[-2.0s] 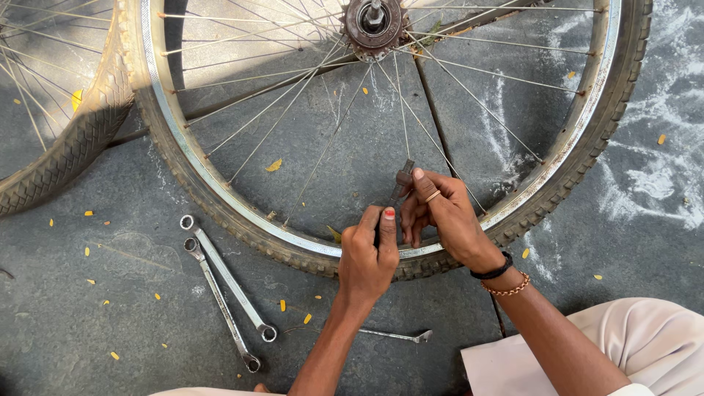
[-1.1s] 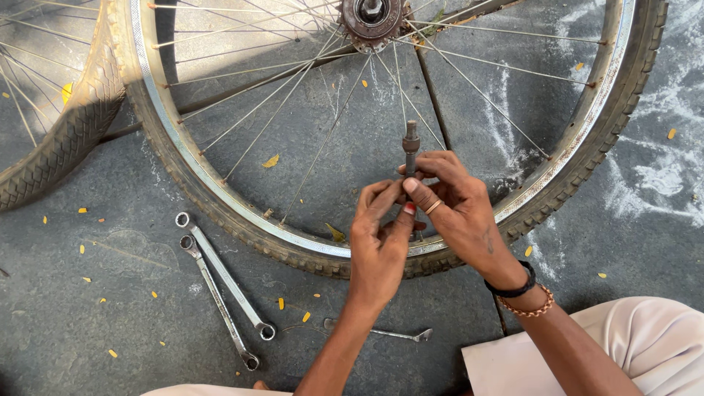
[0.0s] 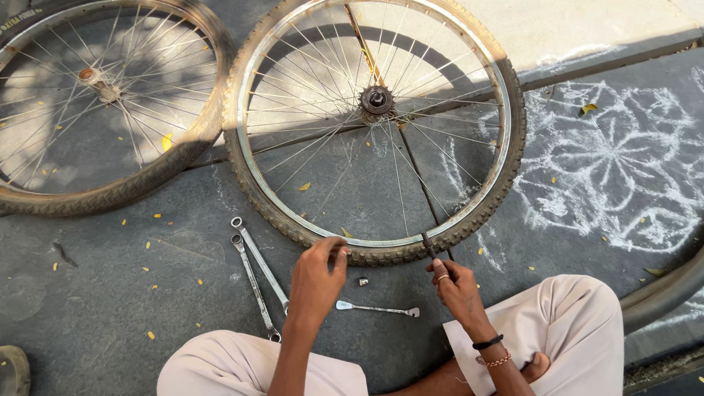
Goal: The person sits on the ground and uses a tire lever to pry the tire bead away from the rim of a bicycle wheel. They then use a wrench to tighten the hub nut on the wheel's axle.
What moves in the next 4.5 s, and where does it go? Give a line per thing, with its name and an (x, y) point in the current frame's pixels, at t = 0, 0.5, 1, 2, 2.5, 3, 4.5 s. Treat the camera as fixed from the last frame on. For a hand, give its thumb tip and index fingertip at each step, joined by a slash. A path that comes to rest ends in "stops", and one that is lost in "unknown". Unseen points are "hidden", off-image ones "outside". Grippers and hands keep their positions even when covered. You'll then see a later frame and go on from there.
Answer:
dark metal axle rod tool: (430, 250) (401, 258) (417, 250) (408, 258) (405, 258) (418, 253) (423, 252)
left hand: (342, 251)/(342, 243) (367, 240)/(376, 231) (359, 234)/(365, 223) (367, 246)/(361, 231) (368, 248)/(363, 232) (368, 249)/(362, 233) (374, 257)/(370, 242)
right hand: (437, 261)/(428, 272) (409, 273)/(403, 287) (421, 265)/(414, 275) (416, 270)/(413, 285) (413, 268)/(414, 283) (427, 266)/(423, 277) (433, 263)/(433, 271)

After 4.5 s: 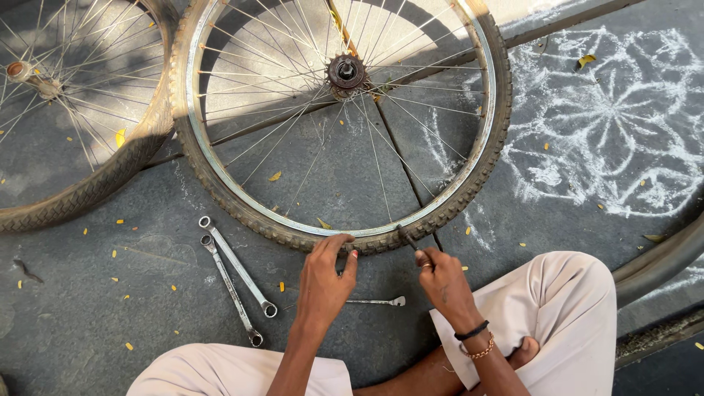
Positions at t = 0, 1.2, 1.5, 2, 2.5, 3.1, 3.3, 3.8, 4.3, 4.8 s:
dark metal axle rod tool: (410, 241) (439, 230) (420, 242) (403, 255) (434, 230) (393, 250) (437, 231) (452, 221) stops
left hand: (352, 254)/(348, 236) (350, 262)/(346, 233) (351, 262)/(347, 233) (338, 260)/(342, 232) (348, 258)/(345, 231) (353, 258)/(343, 223) (349, 259)/(340, 225) (331, 257)/(299, 215) (358, 260)/(320, 222) (332, 251)/(305, 208)
right hand: (420, 253)/(422, 261) (451, 245)/(449, 247) (434, 259)/(430, 257) (416, 272)/(412, 267) (437, 252)/(432, 251) (406, 264)/(407, 268) (434, 247)/(432, 255) (456, 234)/(454, 253) (449, 234)/(445, 243) (447, 242)/(446, 245)

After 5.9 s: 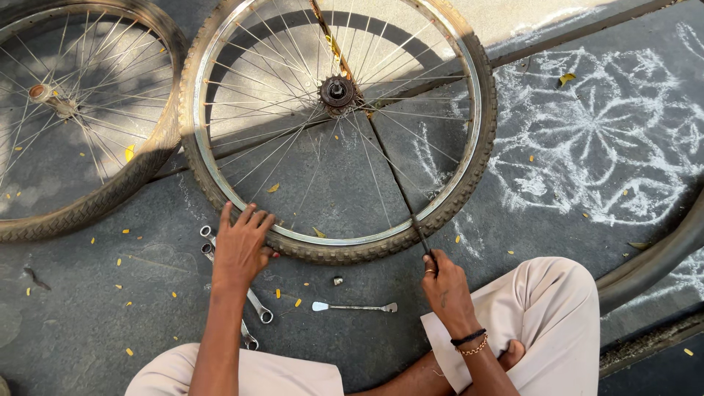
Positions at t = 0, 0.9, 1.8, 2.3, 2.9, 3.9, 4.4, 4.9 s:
bicycle wheel with sprocket: (338, 99) (327, 110) (325, 109) (330, 111) (323, 126) (312, 129) (315, 127) (317, 124)
dark metal axle rod tool: (424, 242) (385, 254) (399, 245) (380, 248) (404, 243) (385, 252) (377, 256) (373, 259)
left hand: (272, 253)/(269, 216) (299, 263)/(285, 246) (319, 268)/(309, 237) (278, 257)/(275, 222) (318, 290)/(314, 285) (300, 291)/(298, 291) (305, 277)/(306, 273) (329, 276)/(333, 278)
right hand: (429, 256)/(429, 257) (398, 273)/(401, 272) (408, 263)/(409, 261) (391, 268)/(392, 261) (415, 260)/(418, 256) (397, 266)/(404, 275) (388, 271)/(394, 278) (384, 272)/(392, 285)

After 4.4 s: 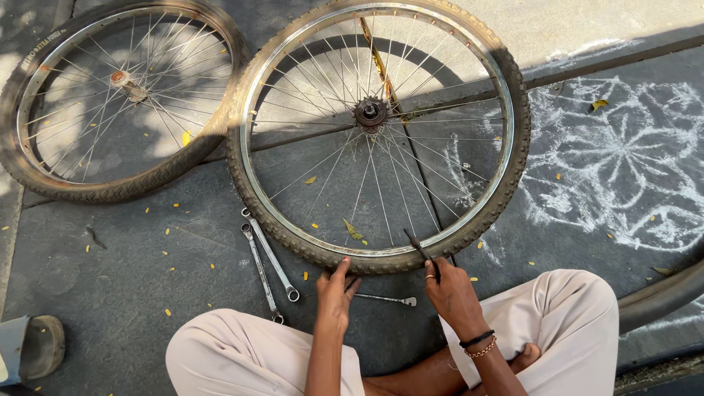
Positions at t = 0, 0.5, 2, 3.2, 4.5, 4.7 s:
dark metal axle rod tool: (418, 247) (414, 249) (418, 251) (421, 248) (462, 232) (456, 234)
left hand: (345, 260)/(345, 258) (369, 262)/(370, 265) (316, 249)/(316, 249) (369, 278)/(372, 276) (369, 291)/(357, 259) (377, 274)/(371, 257)
right hand: (428, 262)/(432, 270) (424, 263)/(430, 276) (428, 263)/(433, 274) (431, 263)/(436, 271) (468, 257)/(469, 262) (463, 256)/(464, 260)

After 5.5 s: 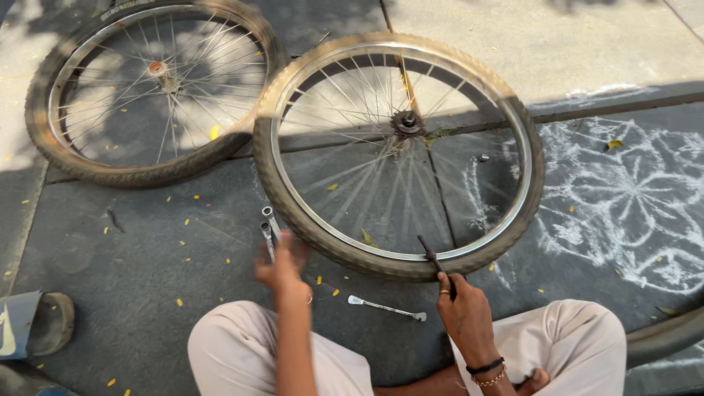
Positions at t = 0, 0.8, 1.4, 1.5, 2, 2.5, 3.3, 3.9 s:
dark metal axle rod tool: (431, 256) (397, 273) (415, 261) (414, 261) (410, 265) (418, 260) (468, 247) (468, 249)
left hand: (287, 231)/(270, 235) (382, 270)/(381, 252) (357, 280)/(356, 279) (359, 274)/(358, 273) (328, 258)/(320, 253) (335, 240)/(332, 237) (435, 255)/(421, 250) (344, 248)/(329, 242)
right hand: (441, 275)/(446, 289) (415, 287)/(418, 309) (425, 275)/(428, 287) (424, 276)/(429, 288) (420, 280)/(425, 290) (428, 278)/(431, 289) (477, 268)/(476, 282) (477, 272)/(475, 281)

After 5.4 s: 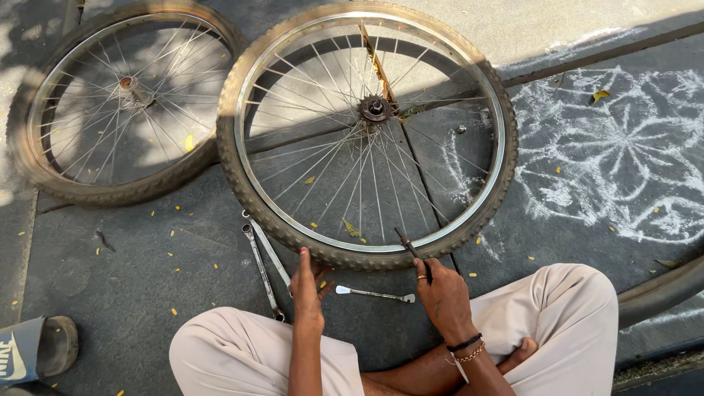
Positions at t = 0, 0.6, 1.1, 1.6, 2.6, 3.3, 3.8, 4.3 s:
bicycle wheel with sprocket: (372, 121) (364, 121) (371, 124) (365, 122) (361, 120) (357, 120) (365, 114) (363, 119)
dark metal axle rod tool: (409, 246) (407, 248) (396, 251) (413, 247) (415, 242) (426, 237) (473, 202) (501, 169)
left hand: (303, 253)/(315, 252) (335, 252)/(337, 253) (351, 255)/(348, 252) (392, 256)/(389, 254) (326, 261)/(319, 257) (350, 262)/(348, 264) (339, 255)/(335, 253) (312, 254)/(299, 251)
right hand: (418, 261)/(426, 273) (424, 263)/(429, 258) (411, 270)/(416, 272) (425, 273)/(431, 284) (425, 260)/(433, 274) (438, 255)/(446, 264) (484, 221)/(488, 231) (519, 181)/(521, 186)

